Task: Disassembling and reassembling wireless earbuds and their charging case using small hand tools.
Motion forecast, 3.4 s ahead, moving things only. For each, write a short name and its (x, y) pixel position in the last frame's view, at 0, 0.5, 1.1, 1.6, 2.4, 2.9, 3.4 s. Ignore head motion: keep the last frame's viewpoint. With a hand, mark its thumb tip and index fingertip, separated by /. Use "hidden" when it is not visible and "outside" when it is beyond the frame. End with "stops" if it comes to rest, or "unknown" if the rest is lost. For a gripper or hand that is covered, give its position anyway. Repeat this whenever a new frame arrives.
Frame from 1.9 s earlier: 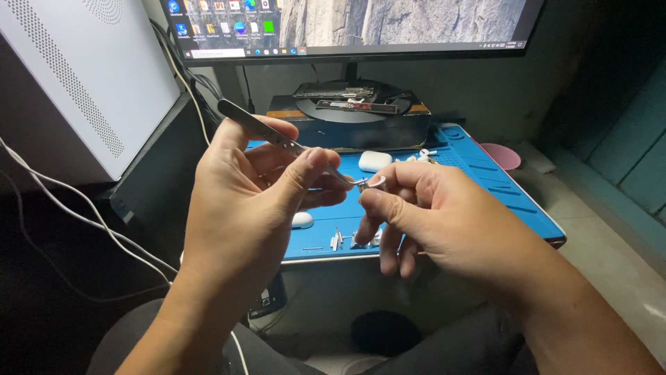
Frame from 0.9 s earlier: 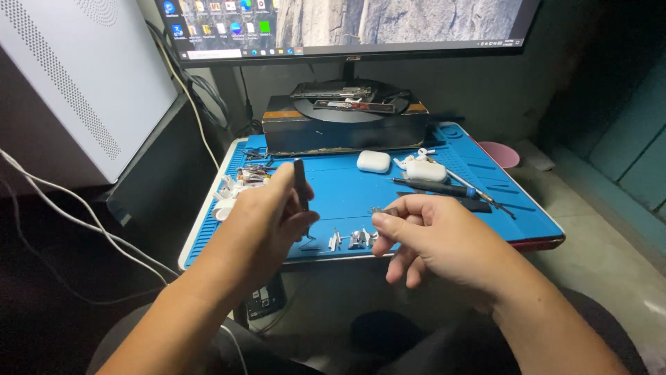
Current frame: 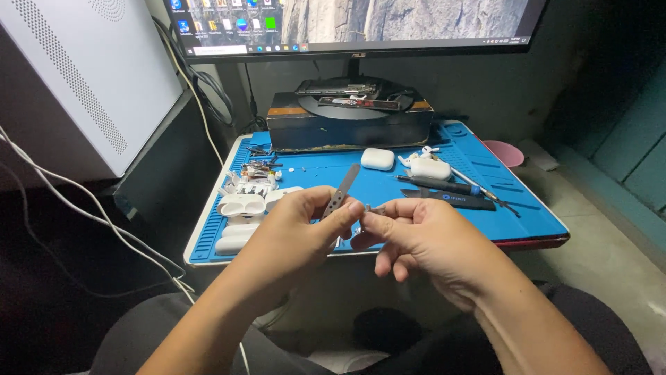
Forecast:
metal tweezers: (338, 198) (326, 199) (338, 207) (310, 199) (308, 197) (326, 194) (329, 195)
small earbud fragment: (374, 210) (402, 210) (387, 213) (375, 221) stops
left hand: (359, 202)/(354, 229) (331, 210)/(329, 223) (343, 220)/(336, 229) (322, 201)/(324, 208) (327, 197)/(323, 221) (347, 194)/(340, 220) (353, 196)/(349, 216)
right hand: (356, 213)/(356, 232) (403, 216)/(401, 204) (390, 224)/(390, 213) (392, 199)/(392, 202) (494, 96)/(472, 105) (498, 116)/(474, 117) (493, 125)/(467, 127)

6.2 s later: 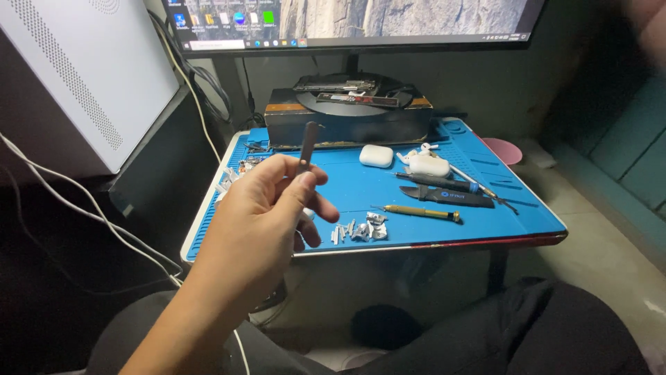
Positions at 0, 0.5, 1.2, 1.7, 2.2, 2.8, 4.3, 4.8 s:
metal tweezers: (305, 160) (292, 166) (290, 168) (322, 169) (298, 162) (317, 188) (269, 195) (274, 190)
hollow white charging case shell: (429, 166) (427, 164) (414, 138) (361, 168) (358, 165) (356, 181) (294, 219) (298, 217)
left hand: (313, 175)/(329, 183) (299, 177)/(318, 188) (315, 177)/(325, 182) (361, 180)/(360, 165) (351, 180)/(338, 153) (358, 198)/(351, 198) (284, 216)/(273, 197) (289, 206)/(279, 191)
right hand: (579, 92)/(565, 79) (425, 172)/(429, 149) (411, 157)/(412, 141) (364, 180)/(358, 162) (363, 189)/(361, 160) (359, 201)/(358, 190) (401, 171)/(394, 149) (371, 162)/(374, 140)

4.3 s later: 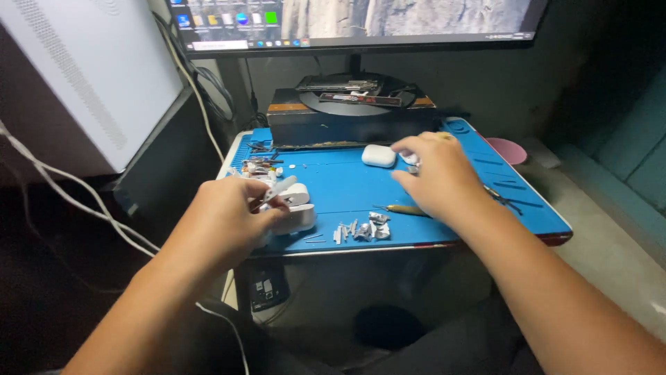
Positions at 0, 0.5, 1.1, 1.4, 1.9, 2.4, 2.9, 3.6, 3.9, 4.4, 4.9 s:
metal tweezers: (270, 195) (275, 189) (339, 155) (351, 141) (338, 127) (358, 167) (349, 152) (372, 157) (354, 138) (324, 94) (390, 110)
white charging case with lid: (379, 156) (370, 153) (393, 158) (407, 158) (413, 146) (426, 177) (441, 180) (448, 186) (456, 177) (484, 155) (548, 152)
white earbud: hidden hidden hidden (372, 171) (379, 157) (392, 178) (369, 178) (361, 155) (357, 146) (351, 129) hidden
white earbud: hidden hidden hidden (383, 152) (397, 141) (403, 164) (415, 168) (406, 168) (393, 171) (372, 123) (403, 143)
left hand: (284, 215)/(274, 197) (290, 205)/(280, 190) (370, 158)/(368, 187) (365, 147)/(378, 179) (365, 124)/(364, 161) (396, 185)/(388, 178) (363, 169)/(378, 174) (408, 164)/(392, 198) (390, 146)/(383, 172) (356, 96)/(334, 134) (405, 124)/(382, 140)
right hand: (402, 171)/(395, 149) (372, 162)/(375, 140) (364, 187)/(372, 150) (391, 176)/(386, 155) (397, 166)/(378, 143) (412, 179)/(392, 170) (412, 187)/(423, 172) (413, 199)/(424, 178) (419, 195)/(432, 173) (434, 170)/(450, 154) (519, 146)/(487, 143)

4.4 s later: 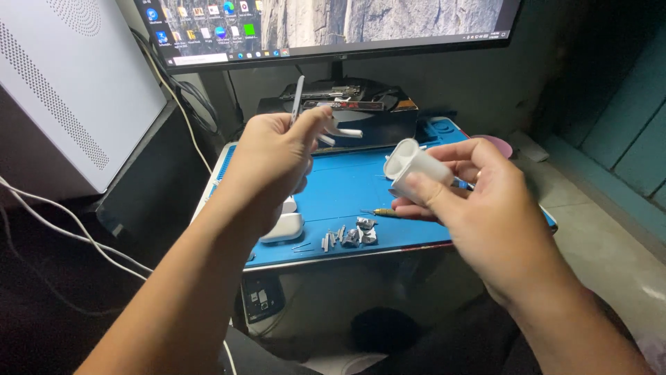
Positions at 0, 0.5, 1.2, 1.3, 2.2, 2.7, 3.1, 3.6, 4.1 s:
metal tweezers: (296, 106) (370, 116) (419, 134) (412, 131) (435, 164) hidden hidden hidden hidden
white charging case with lid: (420, 173) (471, 167) (461, 187) (459, 187) (490, 192) (473, 197) (470, 195) (427, 176) (369, 190)
white earbud: (346, 132) (384, 148) hidden hidden hidden hidden hidden hidden hidden
black iFixit pry knife: hidden (432, 195) (432, 195) (432, 195) (432, 195) (394, 174) (365, 158) (330, 139) (269, 156)
left hand: (328, 107)/(308, 146) (385, 129)/(363, 146) (423, 157)/(415, 146) (422, 152)/(408, 146) (422, 183)/(429, 183) (417, 182)/(437, 184) (430, 177)/(421, 185) (337, 140)/(342, 123) (295, 158)/(274, 154)
right hand: (408, 176)/(424, 159) (489, 148)/(460, 145) (472, 163)/(447, 164) (469, 161)/(445, 163) (494, 169)/(473, 166) (477, 174)/(452, 174) (468, 174)/(440, 172) (404, 174)/(403, 148) (342, 207)/(346, 161)

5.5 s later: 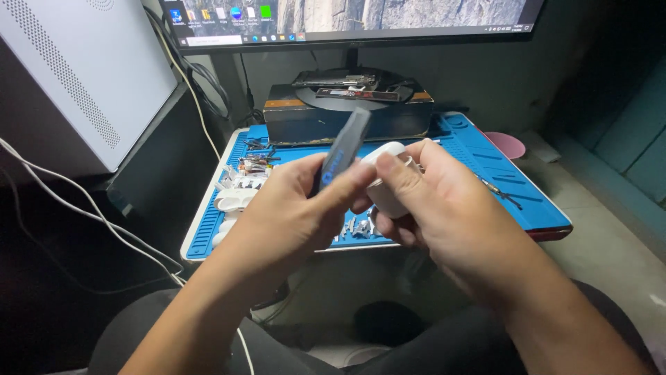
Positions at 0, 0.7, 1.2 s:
white charging case with lid: (389, 179) (378, 193) (386, 186)
left hand: (370, 167)/(359, 195) (369, 181)/(365, 195) (351, 152)/(334, 199)
right hand: (383, 155)/(373, 174) (379, 150)/(352, 181) (371, 189)/(358, 170)

